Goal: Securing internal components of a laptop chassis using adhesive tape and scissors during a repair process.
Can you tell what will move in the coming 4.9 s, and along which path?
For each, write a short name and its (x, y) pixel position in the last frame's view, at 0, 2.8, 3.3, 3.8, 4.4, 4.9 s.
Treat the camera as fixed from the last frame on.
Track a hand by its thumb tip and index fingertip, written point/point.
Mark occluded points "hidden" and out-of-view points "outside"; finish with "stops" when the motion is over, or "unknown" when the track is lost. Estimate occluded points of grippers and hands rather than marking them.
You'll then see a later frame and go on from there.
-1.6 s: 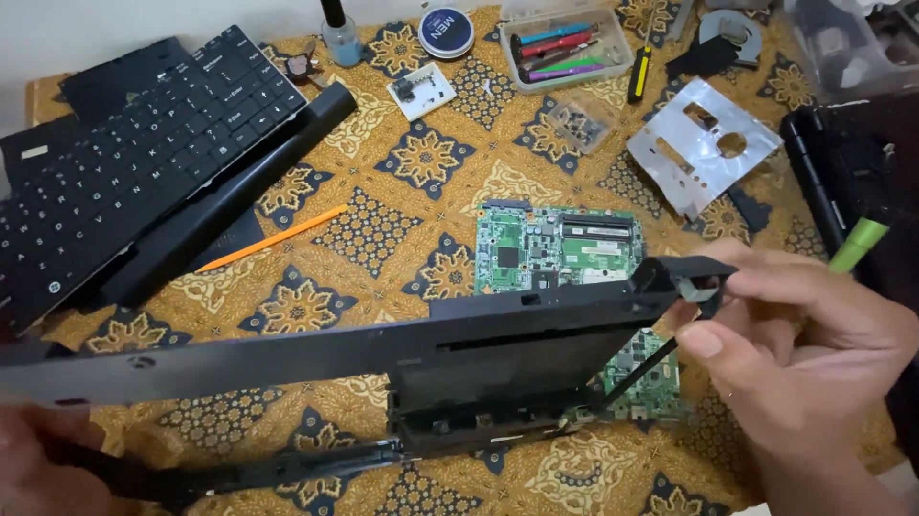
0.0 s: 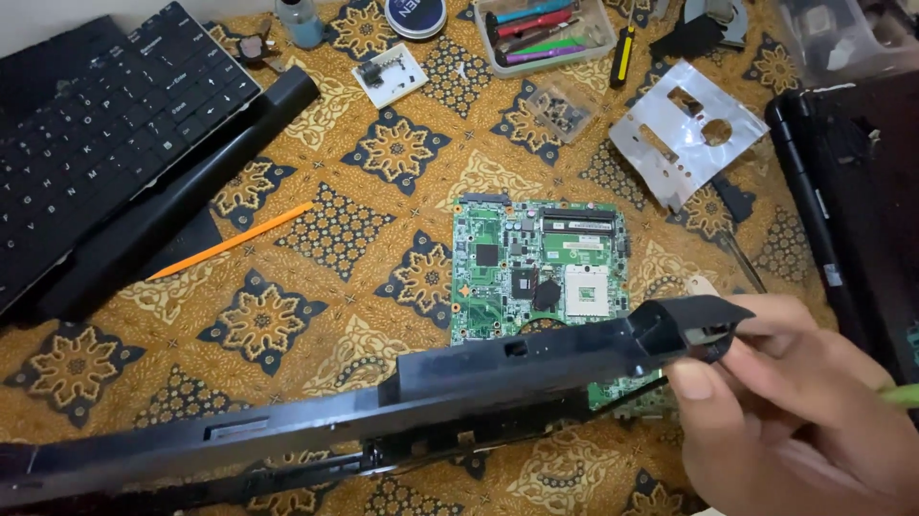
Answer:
black laptop chassis frame: (402, 416) (255, 421) (266, 396) (303, 345) (306, 324) (303, 335)
green screwdriver: (899, 396) (601, 345) (674, 239) (713, 226) (725, 248) (725, 248)
right hand: (675, 385)/(693, 318) (575, 421)/(536, 361) (680, 253)/(680, 203) (720, 245)/(718, 227) outside (897, 44)/(888, 33)

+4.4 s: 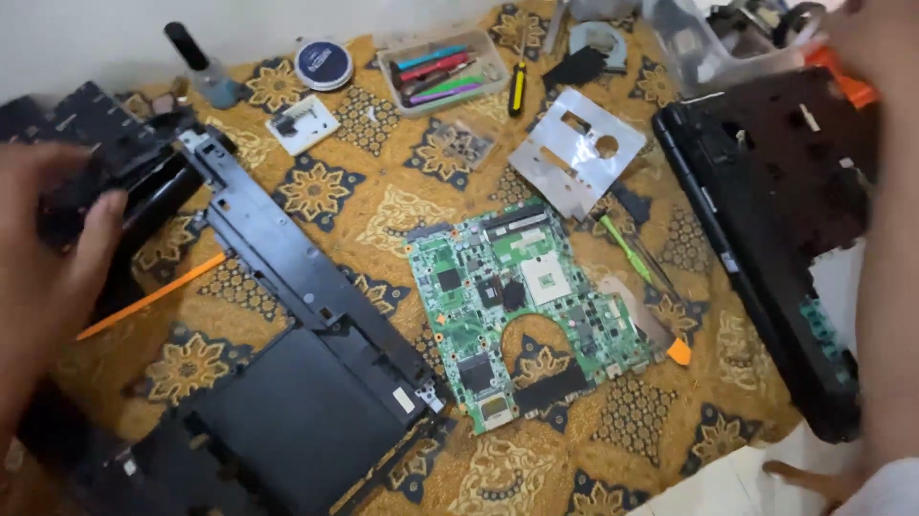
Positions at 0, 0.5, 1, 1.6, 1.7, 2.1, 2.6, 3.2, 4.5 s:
roll of black tape: hidden hidden hidden (303, 447) (302, 452) (307, 440) (306, 445) (298, 459) (302, 483)
left hand: (116, 198)/(90, 164) (360, 498)/(351, 432) (316, 434)/(290, 354) (270, 467)/(268, 429) (266, 471)/(268, 429) (266, 447)/(267, 412) (271, 481)/(274, 433) (246, 499)/(252, 455) (283, 488)/(296, 448)
right hand: (826, 23)/(838, 38) (780, 69)/(772, 59) outside/(720, 27) (341, 449)/(306, 435) (345, 457)/(307, 442) (351, 457)/(321, 425) (340, 477)/(315, 428) (365, 463)/(344, 420) (343, 510)/(338, 461)

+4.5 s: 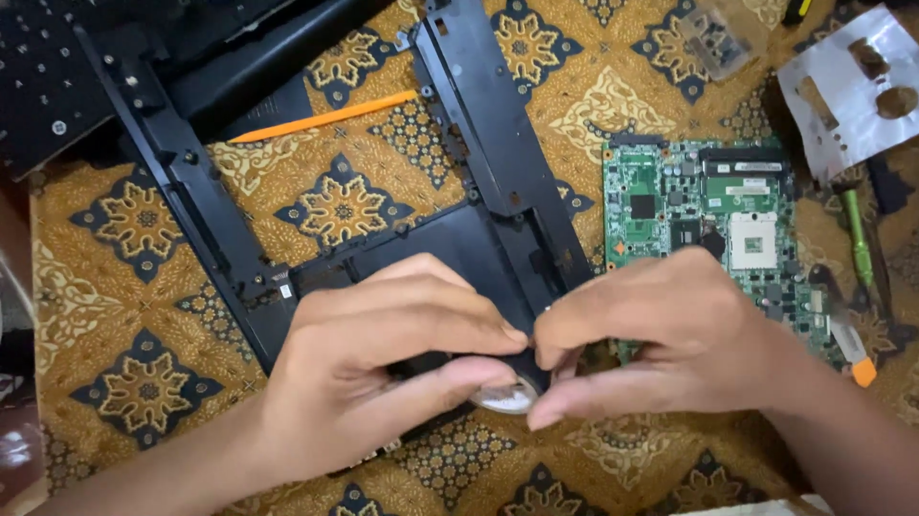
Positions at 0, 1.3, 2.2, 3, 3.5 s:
roll of black tape: (508, 381) (596, 482) (604, 400) (477, 304) (418, 325)
left hand: (505, 383)/(521, 342) outside/(616, 440) (613, 443)/(614, 408) (434, 307)/(454, 292) (393, 333)/(395, 348)
right hand: (543, 423)/(538, 368) (623, 488)/(629, 494) (629, 419)/(624, 437) outside outside

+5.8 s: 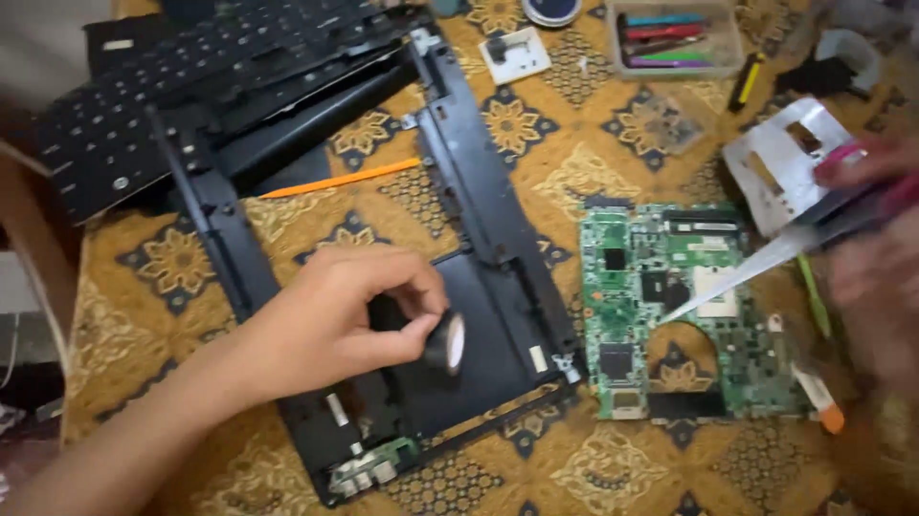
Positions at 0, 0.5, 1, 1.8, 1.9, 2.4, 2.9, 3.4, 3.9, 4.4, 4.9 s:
roll of black tape: (447, 343) (422, 344) (424, 348) (428, 352) (429, 354) (429, 374) (409, 414) (403, 420) hidden hidden hidden
black and pink scissors: (797, 241) (545, 307) (512, 335) (568, 359) (562, 352) (525, 346) (528, 300) (680, 241) (670, 257) stops
small piece of black tape: hidden hidden hidden hidden hidden hidden hidden hidden (574, 360) (584, 382) (592, 416)
left hand: (436, 316)/(433, 322) (412, 326)/(408, 326) (415, 329)/(412, 330) (422, 335)/(421, 338) (423, 334)/(423, 338) (431, 344)/(430, 352) (405, 318)/(409, 315) (459, 363)/(466, 364) (555, 394)/(572, 349) (579, 396)/(585, 362) (593, 420)/(593, 371)
right hand: (816, 257)/(814, 211) (627, 333)/(614, 293) (565, 371)/(573, 333) (620, 397)/(584, 321) (624, 393)/(580, 319) (589, 382)/(542, 319) (579, 350)/(557, 268) (682, 298)/(721, 260) (641, 362)/(635, 318) (585, 410)/(582, 403) (592, 430)/(594, 432)

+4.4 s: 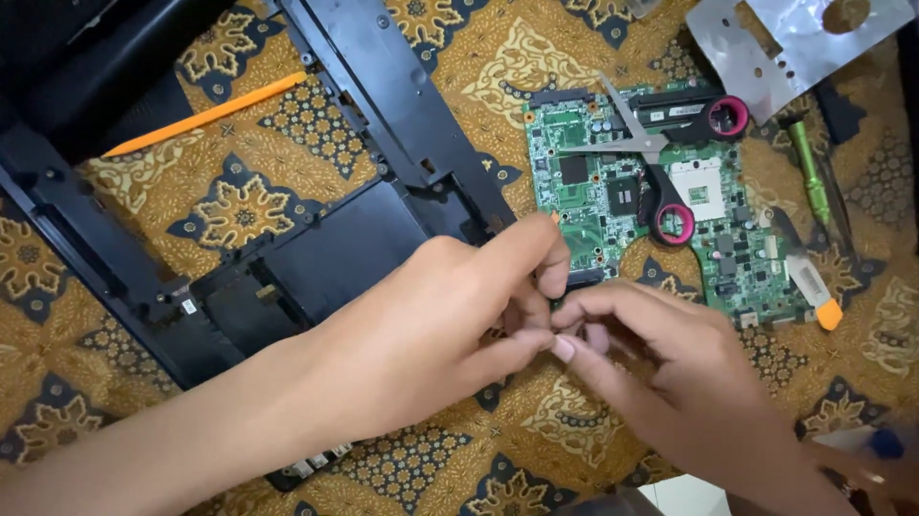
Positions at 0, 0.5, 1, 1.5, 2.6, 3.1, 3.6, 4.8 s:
small piece of black tape: (554, 318) (565, 359) (571, 376) (554, 366) (548, 370) (540, 378) (541, 362) (545, 314)
left hand: (547, 338)/(548, 297) (561, 370)/(554, 311) (556, 376)/(545, 327) (536, 371)/(531, 345) (523, 378)/(531, 365) (463, 431)/(501, 392) (526, 373)/(523, 357) (513, 343)/(481, 337)
right hand: (561, 347)/(558, 339) (571, 370)/(574, 370) (589, 397)/(595, 398) (563, 379)/(563, 357) (562, 387)/(580, 397) (558, 408)/(556, 361) (556, 370)/(549, 367) (556, 311)/(563, 325)

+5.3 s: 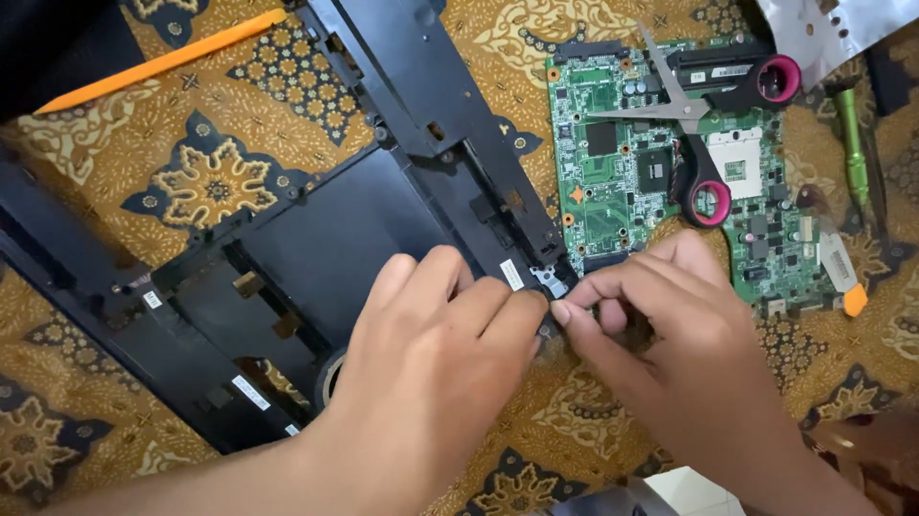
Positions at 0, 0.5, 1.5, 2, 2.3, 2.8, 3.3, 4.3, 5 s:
left hand: (516, 316)/(506, 346) (537, 318)/(515, 330) (538, 313)/(520, 328) (543, 311)/(529, 322) (572, 338)/(549, 315) (571, 338)/(553, 315) (566, 330)/(552, 307) (542, 327)/(527, 318) (535, 302)/(538, 322)
right hand: (566, 311)/(575, 317) (564, 309)/(575, 321) (571, 325)/(558, 306) (582, 338)/(564, 307) (568, 309)/(569, 310) (568, 311)/(566, 310) (571, 319)/(565, 306) (565, 314)/(558, 305) (565, 327)/(557, 295)

